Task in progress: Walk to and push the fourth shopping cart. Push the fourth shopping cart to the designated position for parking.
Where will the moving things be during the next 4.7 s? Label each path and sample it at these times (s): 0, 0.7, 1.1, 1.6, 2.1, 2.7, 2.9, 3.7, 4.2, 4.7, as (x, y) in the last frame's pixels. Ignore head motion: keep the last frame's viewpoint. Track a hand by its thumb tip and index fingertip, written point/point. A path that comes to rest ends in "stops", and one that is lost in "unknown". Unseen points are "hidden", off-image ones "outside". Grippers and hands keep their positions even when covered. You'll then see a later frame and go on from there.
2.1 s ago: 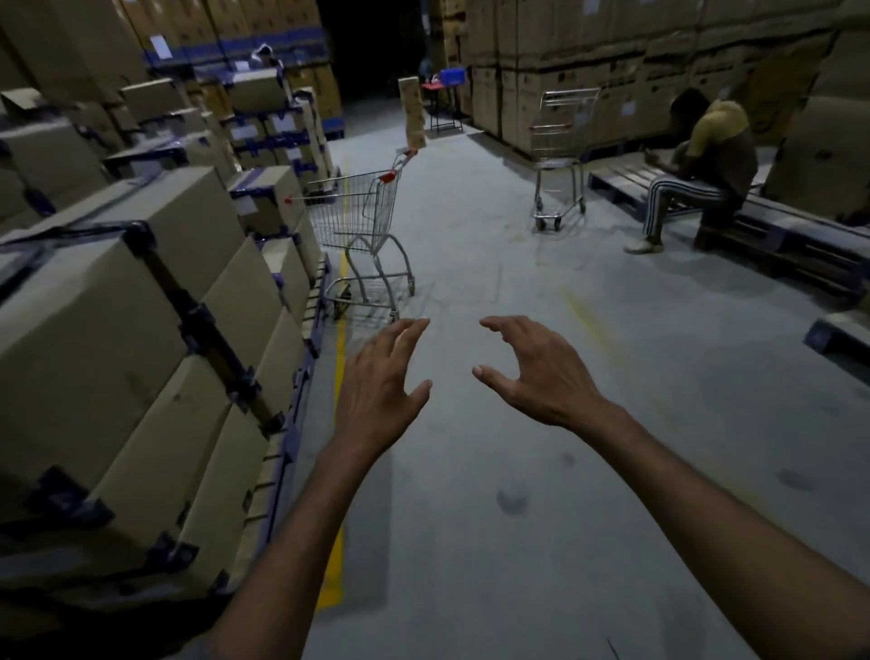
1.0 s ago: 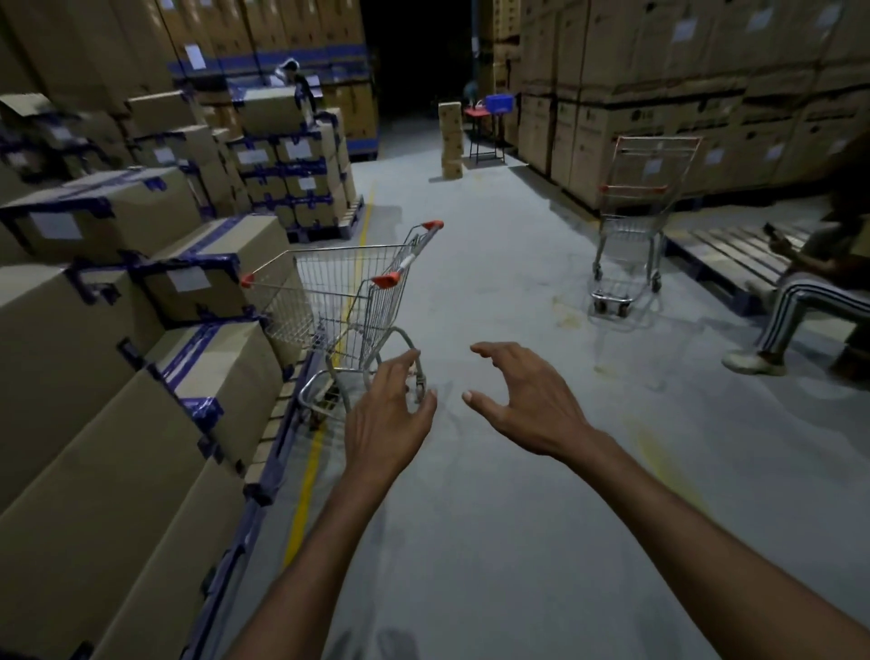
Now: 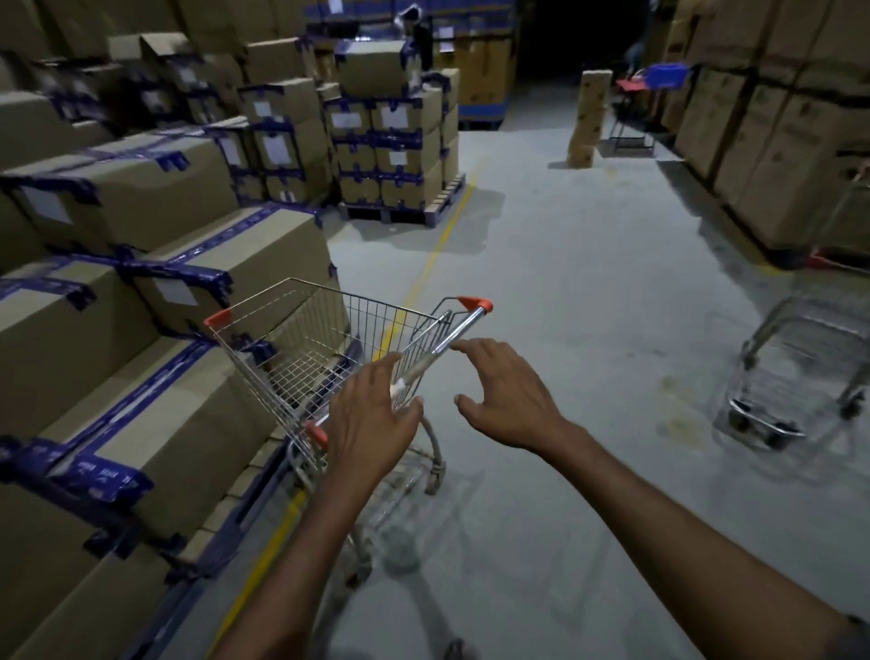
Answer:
wire shopping cart with one red front corner: (347, 374) (331, 380) (333, 400) (374, 461) (387, 588) outside outside hidden hidden hidden
left hand: (418, 394)/(398, 351) (406, 397)/(389, 405) (447, 425)/(430, 436) (610, 504)/(593, 537) (744, 573)/(747, 626) outside outside unknown
right hand: (458, 394)/(454, 342) (446, 366)/(435, 347) (475, 393)/(468, 379) (598, 442)/(595, 435) (677, 493)/(659, 487) outside outside unknown

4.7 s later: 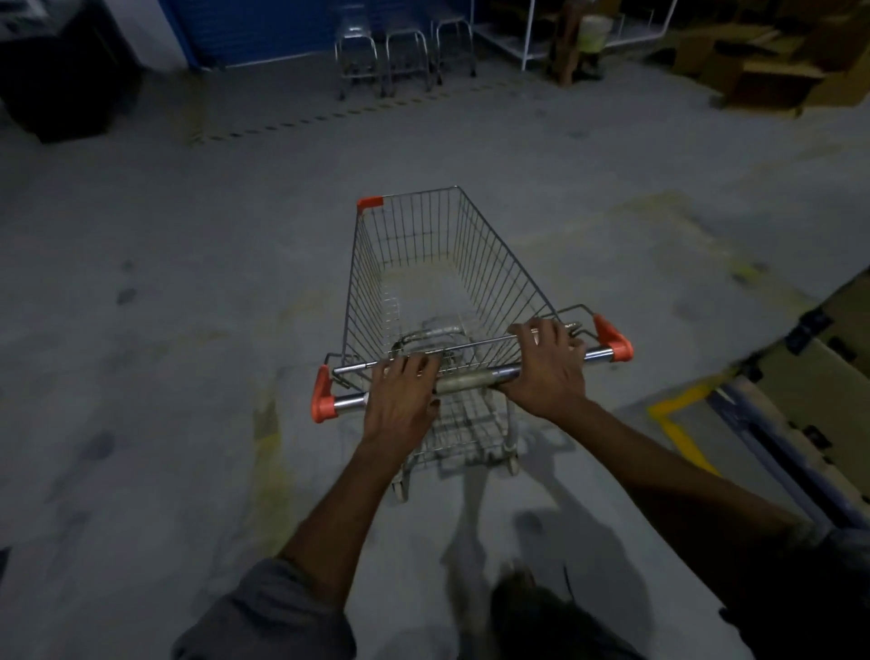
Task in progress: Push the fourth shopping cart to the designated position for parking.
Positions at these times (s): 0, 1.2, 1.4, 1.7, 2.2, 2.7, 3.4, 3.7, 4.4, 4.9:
wire shopping cart with one red front corner: (435, 306) (352, 71) (342, 56) (334, 38) (306, 17) outside outside outside outside outside
left hand: (433, 411)/(434, 368) (362, 139)/(351, 142) (351, 119)/(342, 122) (336, 92)/(330, 94) (309, 73)/(303, 71) (284, 44)/(279, 48) (271, 27)/(268, 26) (266, 18)/(262, 14) (257, 1)/(255, 0) outside
right hand: (491, 385)/(514, 341) (402, 130)/(407, 128) (394, 118)/(395, 112) (373, 84)/(375, 87) (345, 62)/(345, 60) (311, 37)/(313, 37) (296, 11)/(299, 13) (292, 11)/(293, 10) outside outside

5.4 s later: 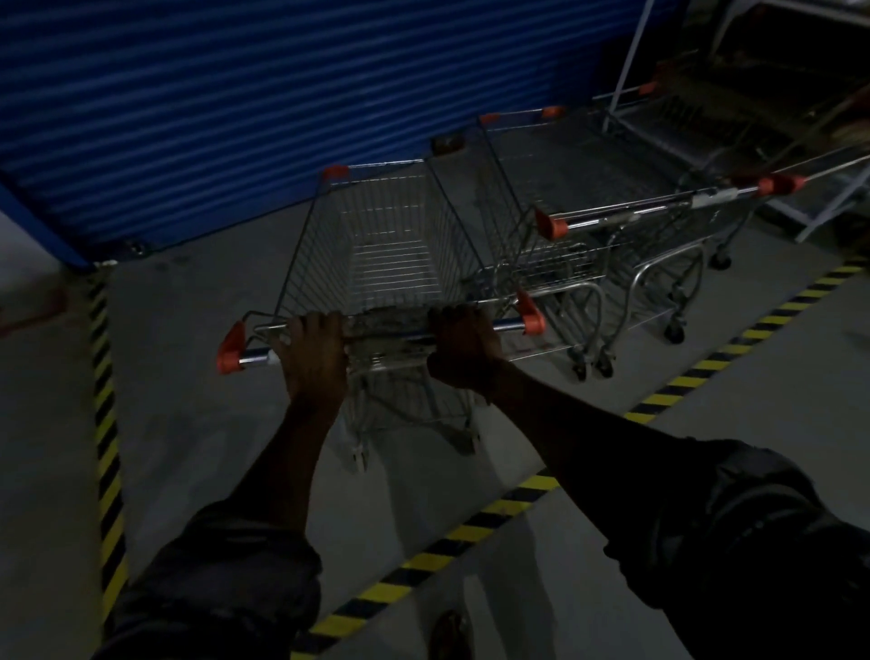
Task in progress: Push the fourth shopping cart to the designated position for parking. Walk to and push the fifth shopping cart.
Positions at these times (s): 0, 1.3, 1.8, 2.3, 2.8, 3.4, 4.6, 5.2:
wire shopping cart with one red front corner: (387, 279) (515, 421) hidden hidden hidden hidden hidden hidden
left hand: (335, 357)/(331, 334) (853, 506)/(856, 476) outside unknown
right hand: (437, 359)/(439, 328) outside unknown

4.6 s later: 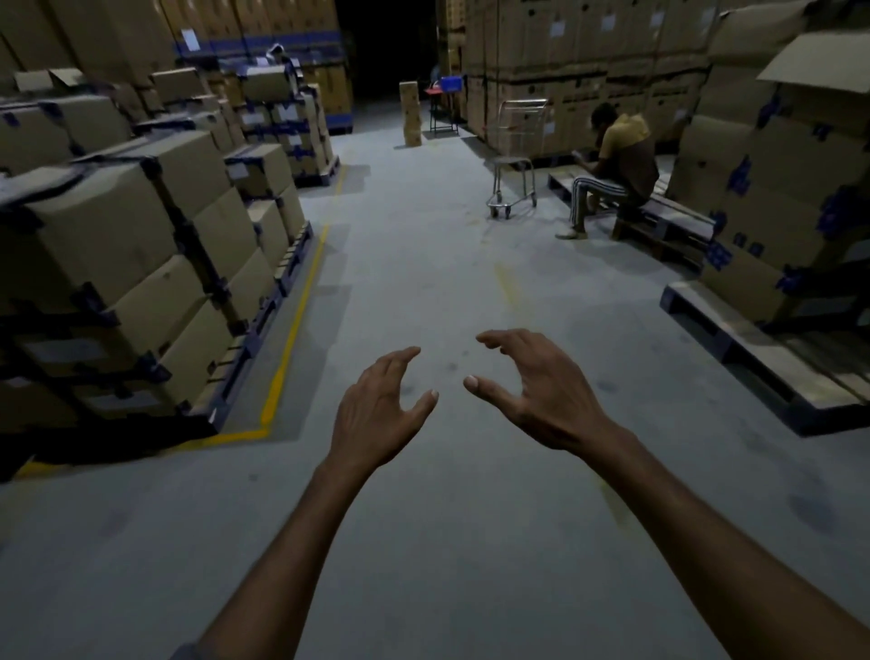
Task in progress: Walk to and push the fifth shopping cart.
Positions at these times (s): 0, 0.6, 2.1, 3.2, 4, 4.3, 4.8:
left hand: (437, 388)/(418, 344) (434, 207)/(425, 184) (432, 118)/(428, 107) (441, 101)/(441, 93) (459, 95)/(458, 91) (469, 96)/(468, 92) (482, 113)/(483, 109)
right hand: (472, 375)/(482, 337) (452, 233)/(461, 224) (439, 121)/(442, 116) (450, 105)/(451, 100) (465, 97)/(467, 93) (475, 98)/(476, 94) (487, 114)/(489, 110)

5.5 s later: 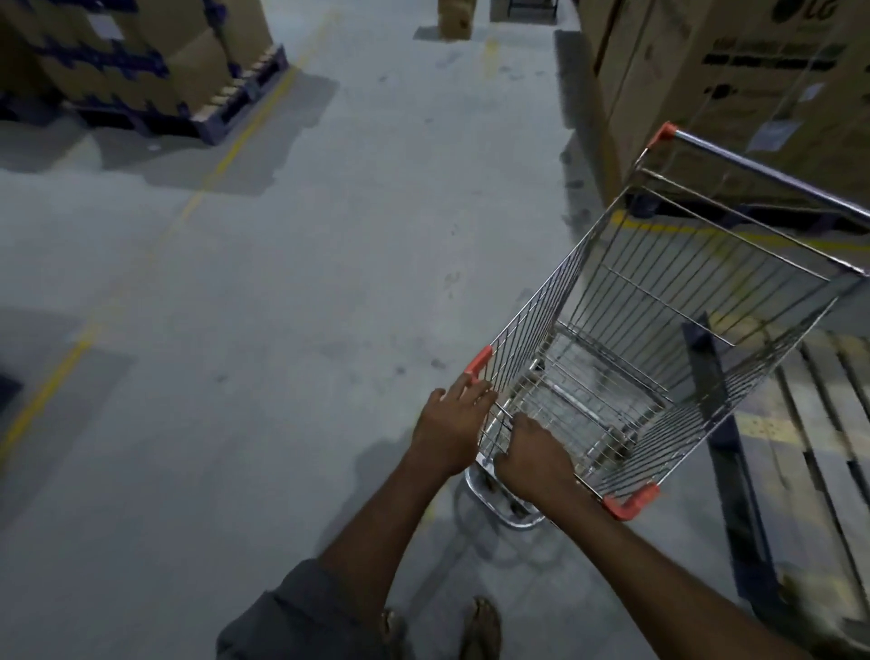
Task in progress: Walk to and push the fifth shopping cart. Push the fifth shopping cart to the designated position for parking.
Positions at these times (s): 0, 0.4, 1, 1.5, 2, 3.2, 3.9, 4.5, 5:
wire shopping cart with two red front corners: (618, 361) (589, 372) (498, 403) (423, 424) (365, 471) (115, 642) (65, 623) outside outside
left hand: (469, 427)/(489, 405) (425, 473)/(453, 423) (331, 604)/(316, 565) outside outside outside (281, 621)/(257, 596) (214, 646)/outside outside
right hand: (499, 454)/(512, 428) (471, 508)/(479, 451) (403, 653)/(370, 605) outside outside (238, 659)/(227, 623) (210, 609)/(188, 578) (181, 535)/(163, 514) (7, 606)/outside

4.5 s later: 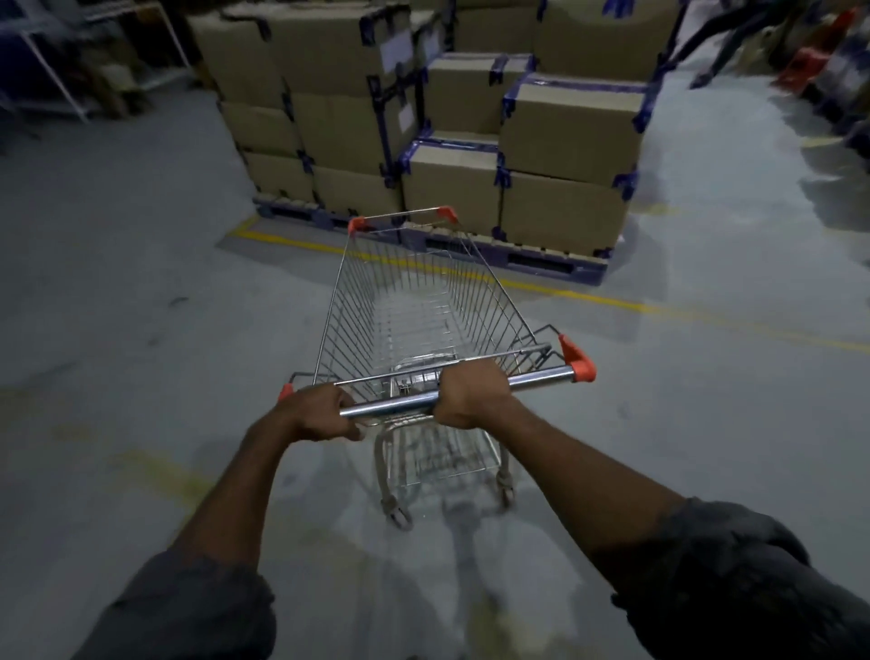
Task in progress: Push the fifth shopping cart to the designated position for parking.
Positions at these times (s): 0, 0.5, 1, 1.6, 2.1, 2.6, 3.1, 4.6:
wire shopping cart with two red front corners: (421, 327) (387, 277) (355, 223) (325, 168) (283, 147) (228, 132) (193, 116) (64, 92)
left hand: (366, 434)/(346, 428) (384, 343)/(374, 340) (358, 292)/(359, 274) (320, 227)/(313, 214) (289, 189)/(276, 193) (241, 165)/(236, 169) (202, 142)/(196, 145) (81, 113)/(77, 113)
right hand: (434, 404)/(453, 391) (419, 329)/(427, 319) (416, 272)/(413, 251) (369, 222)/(351, 197) (326, 173)/(329, 172) (276, 150)/(281, 149) (239, 135)/(237, 130) (109, 100)/(112, 102)

